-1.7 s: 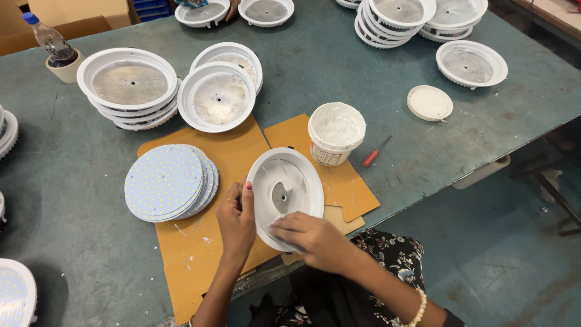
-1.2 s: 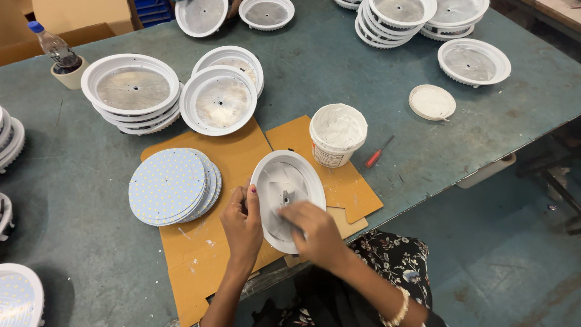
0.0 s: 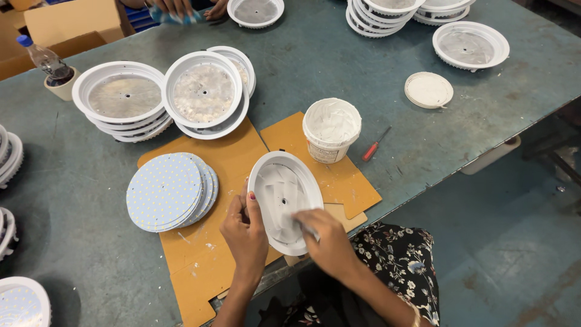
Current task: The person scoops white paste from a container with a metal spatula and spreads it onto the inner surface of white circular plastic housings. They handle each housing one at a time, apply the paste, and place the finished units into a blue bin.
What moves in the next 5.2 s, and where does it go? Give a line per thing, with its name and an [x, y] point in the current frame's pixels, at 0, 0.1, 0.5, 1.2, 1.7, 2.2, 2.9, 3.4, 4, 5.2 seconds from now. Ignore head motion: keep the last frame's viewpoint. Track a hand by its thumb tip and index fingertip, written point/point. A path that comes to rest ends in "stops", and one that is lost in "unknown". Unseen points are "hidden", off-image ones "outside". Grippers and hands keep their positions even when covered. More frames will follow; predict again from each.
white round plastic housing: [285, 203] [286, 201] [292, 202] [293, 193] [293, 186] [283, 195] [267, 213] stops
round LED board with metal back: [164, 192] [164, 192] [164, 192] [164, 192] [164, 192] [164, 192] [164, 192] [169, 188] [165, 189] [147, 189]
flat metal spatula: [294, 223] [295, 226] [305, 201] [302, 234] [299, 233] [278, 230] [329, 114] [330, 116] [333, 111] [347, 113]
left hand: [251, 194]/[250, 181] [251, 195]/[251, 188] [257, 200]/[253, 185] [259, 205]/[256, 189] [263, 206]/[258, 189] [242, 192]/[246, 211] [208, 177]/[147, 164] [206, 179]/[154, 165] [201, 178]/[149, 160] [182, 167]/[122, 158]
right hand: [307, 226]/[296, 212] [310, 228]/[300, 215] [313, 213]/[306, 197] [315, 241]/[305, 225] [299, 235]/[292, 227] [300, 239]/[275, 231] [338, 122]/[327, 110] [331, 129]/[327, 105] [333, 123]/[330, 101] [345, 113]/[351, 103]

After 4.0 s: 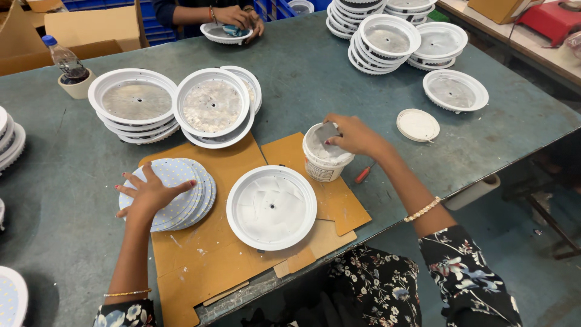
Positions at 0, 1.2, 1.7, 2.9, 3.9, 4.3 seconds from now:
round LED board with metal back: [158, 193] [141, 190] [248, 202] [287, 219] [300, 211] [301, 210]
flat metal spatula: [328, 134] [340, 136] [311, 168] [317, 193] [327, 191] [325, 206]
left hand: [196, 185]/[145, 163] [179, 172]/[120, 157] [200, 198]/[242, 176] [278, 231]/[288, 186] [298, 226]/[301, 184] [296, 215]/[303, 185]
right hand: [327, 144]/[325, 124] [339, 136]/[344, 128] [319, 176]/[313, 157] [314, 189]/[311, 188] [320, 191]/[318, 191] [317, 205]/[316, 193]

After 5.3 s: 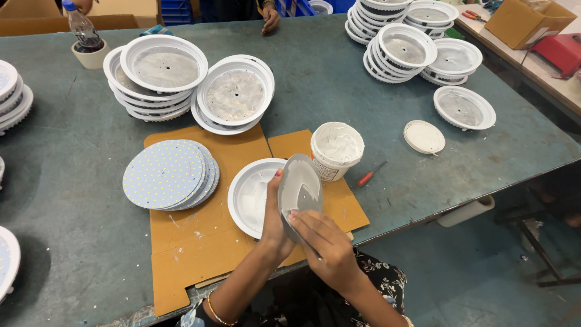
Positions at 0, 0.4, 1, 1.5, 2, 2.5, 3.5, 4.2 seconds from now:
round LED board with metal back: [300, 197] [299, 194] [298, 182] [306, 179] [300, 184] [288, 180] [280, 187] [286, 180]
flat metal spatula: [300, 229] [333, 194] [333, 205] [325, 211] [325, 180] [313, 207] [299, 212] [313, 199]
left hand: [275, 176]/[306, 180] [267, 168]/[303, 167] [272, 172]/[302, 171] [305, 183]/[304, 148] [287, 187]/[299, 159] [270, 181]/[292, 172] [248, 176]/[277, 165] [272, 188]/[285, 162]
right hand: [300, 232]/[294, 215] [332, 195]/[326, 182] [327, 206]/[323, 191] [317, 208]/[315, 201] [319, 180]/[320, 169] [305, 204]/[302, 192] [310, 214]/[298, 201] [305, 197]/[302, 189]

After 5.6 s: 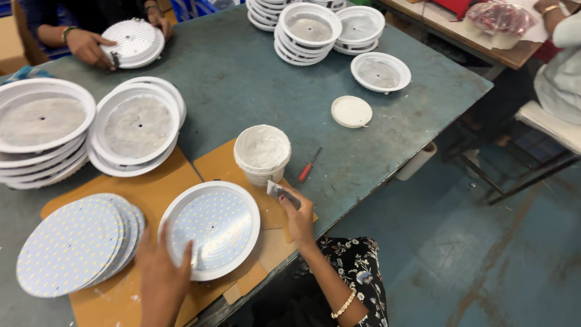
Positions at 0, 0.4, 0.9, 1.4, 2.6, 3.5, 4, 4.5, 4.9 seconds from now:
white round plastic housing: [211, 230] [205, 233] outside hidden hidden hidden hidden hidden outside
round LED board with metal back: [212, 228] [208, 230] outside hidden hidden hidden hidden hidden outside
flat metal spatula: [283, 194] [280, 194] [281, 197] [276, 199] [268, 201] [279, 200] [279, 196] [283, 200] [286, 203]
left hand: [192, 245]/[168, 222] [174, 255]/[173, 250] outside unknown
right hand: [281, 198]/[278, 189] [279, 198]/[275, 189] [280, 201]/[278, 193] [277, 204]/[276, 194] [269, 206]/[270, 197] [277, 203]/[273, 195] [278, 201]/[276, 194] [284, 204]/[283, 193] [286, 207]/[284, 197]

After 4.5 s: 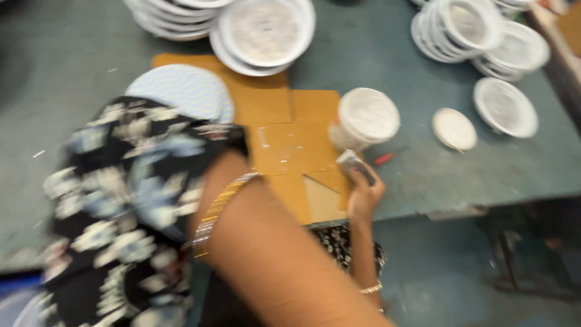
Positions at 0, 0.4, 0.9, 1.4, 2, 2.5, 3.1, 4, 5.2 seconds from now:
white round plastic housing: [266, 27] [266, 27] [262, 22] [270, 18] [262, 12] [270, 141] [276, 168] [276, 166] [272, 147]
flat metal spatula: [355, 166] [357, 170] [353, 163] [353, 162] [355, 164] [360, 165] [378, 107] [385, 94] [380, 96]
right hand: [354, 170]/[357, 161] [356, 174]/[358, 164] [353, 167]/[354, 159] [352, 166]/[353, 157] [354, 166]/[352, 157] [356, 169]/[357, 160] [378, 112]/[371, 104] [387, 99]/[378, 93] [371, 97]/[371, 90]

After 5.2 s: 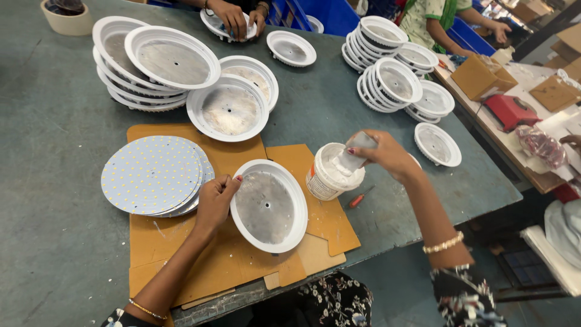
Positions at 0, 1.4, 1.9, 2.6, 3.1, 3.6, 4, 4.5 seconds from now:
flat metal spatula: [357, 152] [292, 186] [274, 185] [279, 236] [294, 218] [275, 237] [303, 190] [316, 204]
left hand: [239, 177]/[233, 198] [254, 189]/[243, 206] [253, 188]/[247, 203] [246, 183]/[238, 204] [252, 190]/[243, 209] [255, 195]/[248, 213] [253, 188]/[243, 207] [248, 187]/[246, 191]
right hand: [350, 154]/[348, 147] [298, 183]/[304, 196] [273, 190]/[269, 175] [299, 239]/[281, 234] [302, 227]/[290, 210] [273, 238]/[273, 233] [305, 192]/[304, 188] [322, 206]/[320, 202]

